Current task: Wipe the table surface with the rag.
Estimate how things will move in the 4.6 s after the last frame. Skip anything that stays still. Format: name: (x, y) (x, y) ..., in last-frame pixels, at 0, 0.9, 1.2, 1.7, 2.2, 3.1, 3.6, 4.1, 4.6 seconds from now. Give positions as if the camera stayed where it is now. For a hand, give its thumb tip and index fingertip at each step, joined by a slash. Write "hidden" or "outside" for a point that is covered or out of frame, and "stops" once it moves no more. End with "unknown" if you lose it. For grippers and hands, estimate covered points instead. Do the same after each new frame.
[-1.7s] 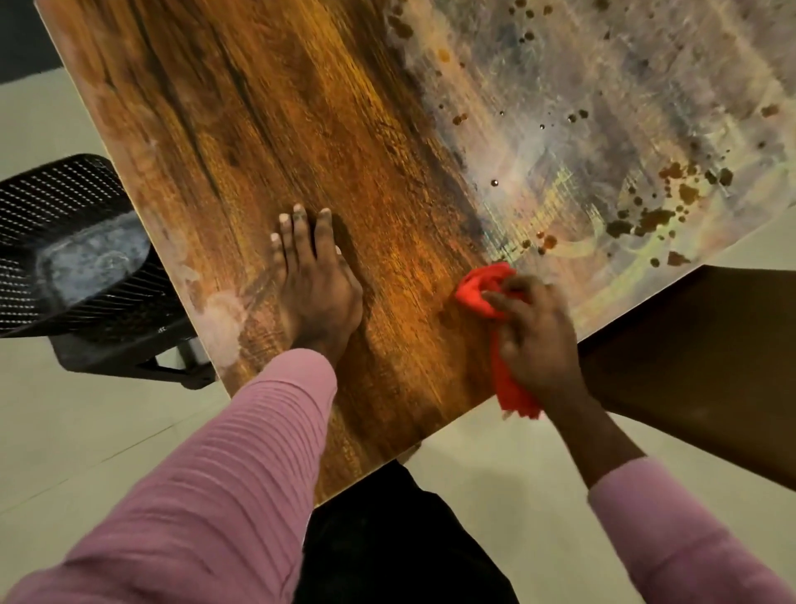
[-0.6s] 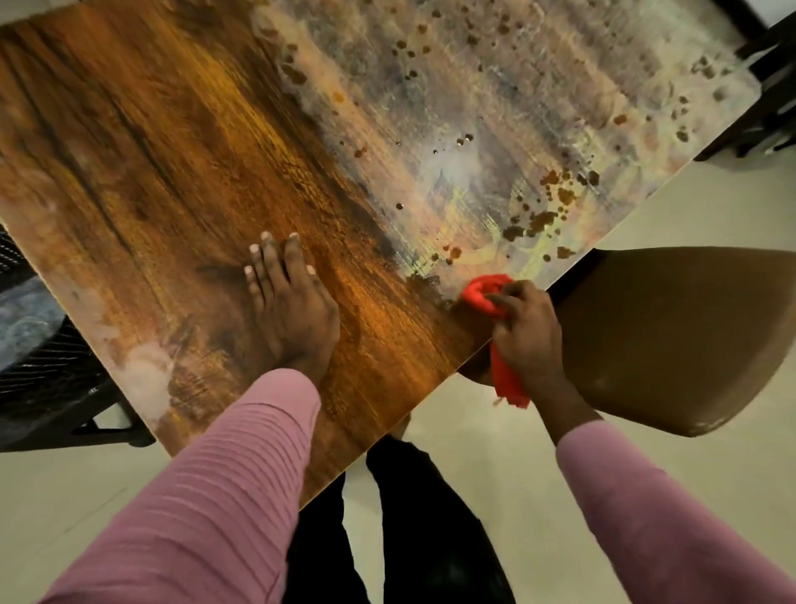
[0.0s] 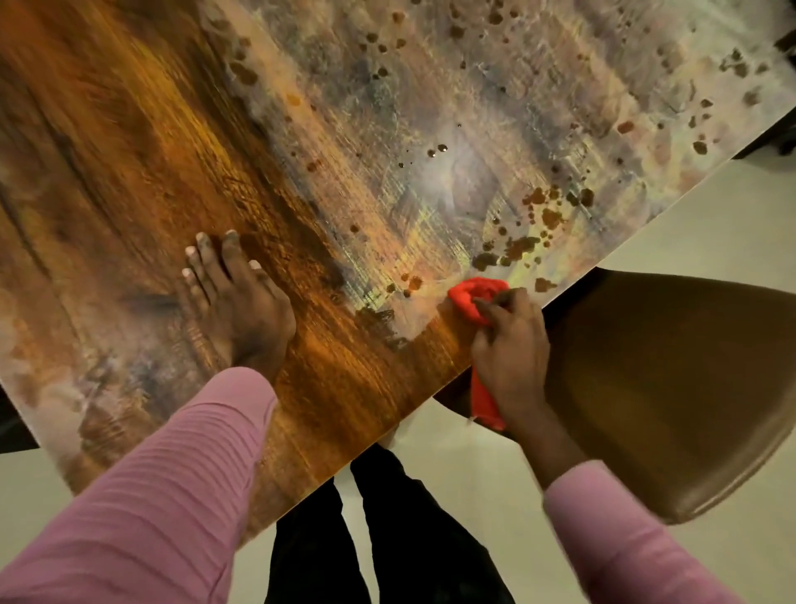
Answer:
red rag: (483, 330) (445, 292) (360, 325) (359, 287) (359, 253) (362, 179) (362, 147) (344, 118) (342, 87)
left hand: (249, 270)/(225, 237) (251, 266)/(224, 233) (252, 269)/(225, 236) (253, 269)/(229, 238) (255, 269)/(233, 239) (262, 273)/(242, 245) (203, 202)/(174, 181) (186, 162)/(154, 141) (187, 160)/(156, 138)
right hand: (483, 328)/(475, 301) (444, 290)/(431, 269) (358, 340)/(344, 312) (353, 290)/(344, 264) (356, 258)/(349, 230) (362, 183)/(361, 150) (365, 143)/(361, 113) (343, 111)/(343, 88) (344, 69)/(342, 51)

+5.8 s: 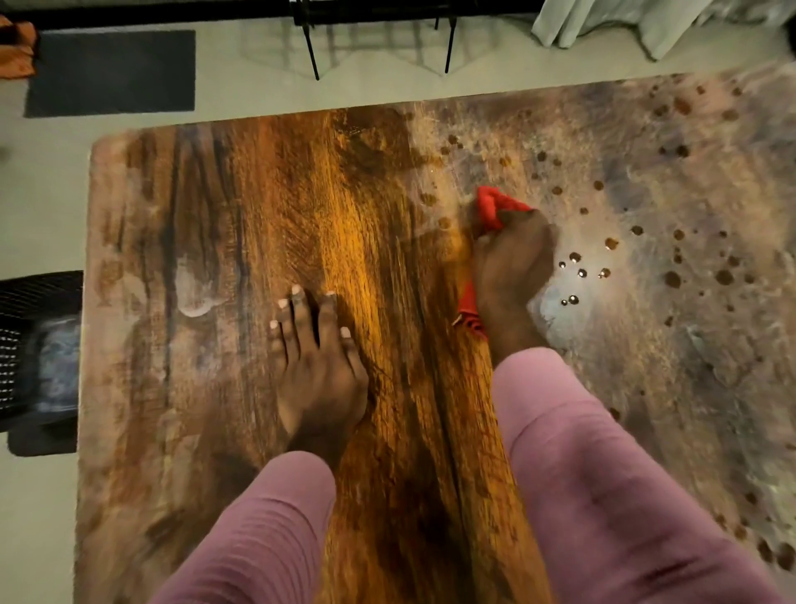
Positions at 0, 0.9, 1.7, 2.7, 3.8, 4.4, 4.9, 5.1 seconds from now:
red rag: (488, 243) (460, 216) (452, 142) (470, 129) (552, 127) (580, 121) (591, 140) (528, 172)
left hand: (339, 332)/(320, 296) (356, 232)/(347, 209) (360, 209)/(334, 178) (360, 208)/(332, 176) (492, 173)/(468, 132) (489, 188)/(470, 148) stops
right hand: (499, 233)/(501, 217) (467, 203)/(462, 186) (442, 104)/(455, 96) (475, 92)/(482, 84) (563, 95)/(560, 83) (590, 84)/(596, 81) (606, 120)/(600, 95) (533, 156)/(527, 129)

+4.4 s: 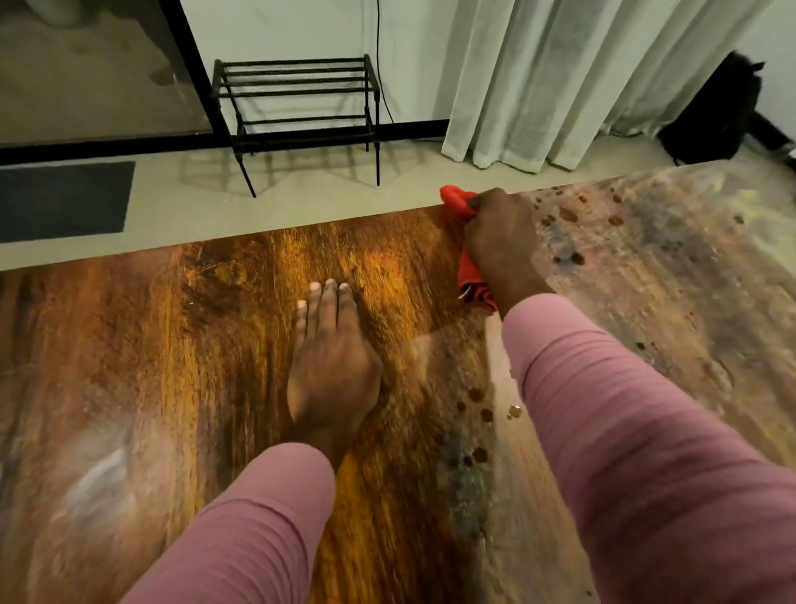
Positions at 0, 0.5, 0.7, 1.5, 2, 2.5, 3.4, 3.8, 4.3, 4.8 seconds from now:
red rag: (468, 237) (481, 256) (415, 295) (511, 364) (522, 425) (543, 497) outside outside outside outside
left hand: (357, 325)/(339, 277) (358, 322)/(342, 280) (360, 326)/(340, 280) (374, 320)/(344, 283) (376, 322)/(344, 285) (376, 324)/(348, 282) outside/(381, 551) outside/(379, 550) outside/(387, 550) outside/(388, 550)
right hand: (467, 203)/(476, 199) (490, 237)/(481, 213) (417, 279)/(407, 251) (520, 344)/(508, 309) (529, 411)/(516, 366) (553, 490)/(536, 434) outside outside outside outside

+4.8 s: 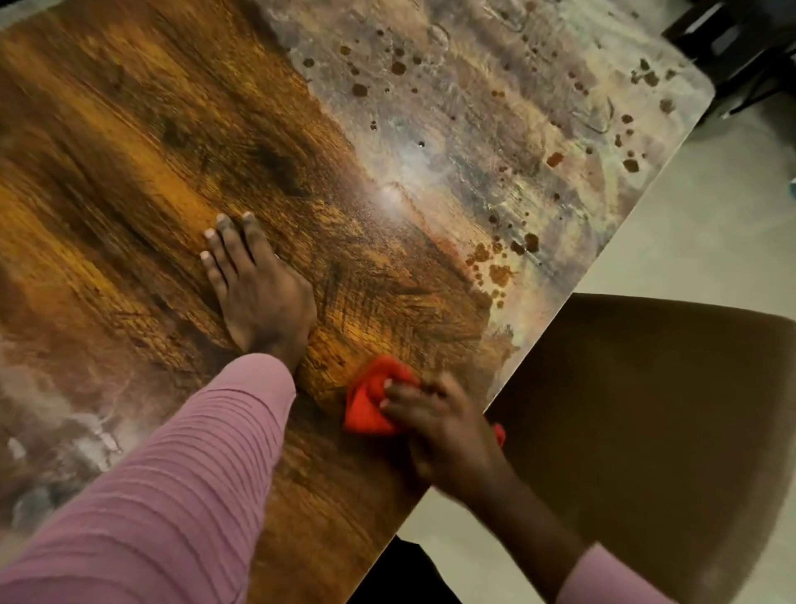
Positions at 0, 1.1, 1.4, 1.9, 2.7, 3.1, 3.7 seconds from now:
red rag: (391, 401) (476, 385) (568, 286) (572, 251) (501, 280) (501, 274) (447, 236)
left hand: (274, 261)/(241, 218) (326, 250)/(303, 207) (350, 242)/(314, 214) (355, 237)/(316, 211) (355, 238)/(314, 212) (357, 240)/(318, 213) (357, 227)/(313, 199)
right hand: (411, 428)/(384, 398) (480, 414)/(470, 376) (577, 293)/(568, 258) (582, 256)/(572, 226) (505, 290)/(486, 269) (507, 285)/(490, 257) (449, 245)/(427, 226)

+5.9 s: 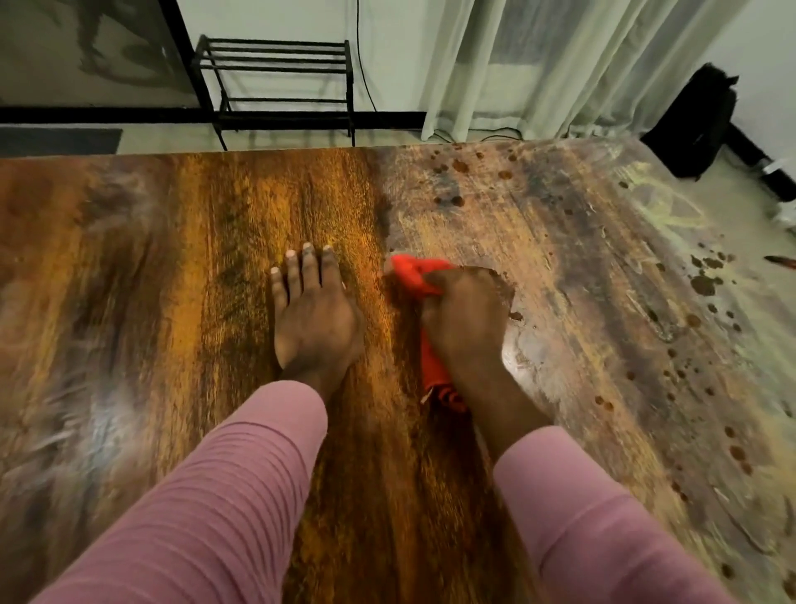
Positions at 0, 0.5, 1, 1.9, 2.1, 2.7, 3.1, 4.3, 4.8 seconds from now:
red rag: (428, 311) (406, 280) (388, 254) (374, 169) (395, 173) (498, 168) (467, 188) (541, 234) (544, 270)

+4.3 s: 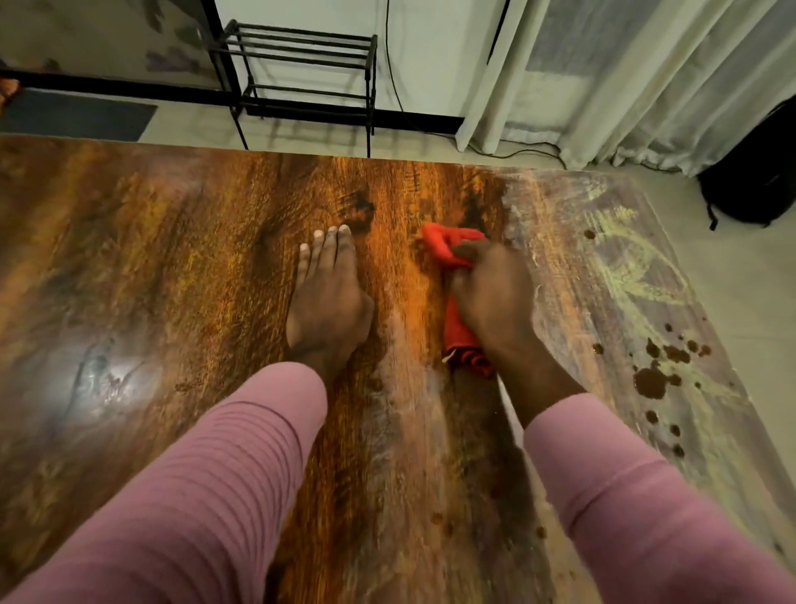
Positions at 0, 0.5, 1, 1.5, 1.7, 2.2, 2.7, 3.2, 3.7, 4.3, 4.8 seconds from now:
red rag: (456, 284) (447, 329) (441, 387) (439, 450) (470, 434) (493, 520) outside outside outside outside outside
left hand: (351, 279)/(337, 220) (340, 281)/(331, 216) (338, 282)/(339, 218) (343, 285)/(350, 223) (321, 333)/(324, 273) (284, 499)/(273, 428) (285, 506)/(274, 434) (279, 508)/(269, 434) (280, 563)/(275, 474) outside outside
right hand: (460, 268)/(447, 241) (456, 317)/(443, 289) (447, 382)/(432, 353) (447, 448)/(433, 405) (475, 432)/(472, 395) (510, 524)/(504, 471) outside/(496, 560) outside outside outside outside

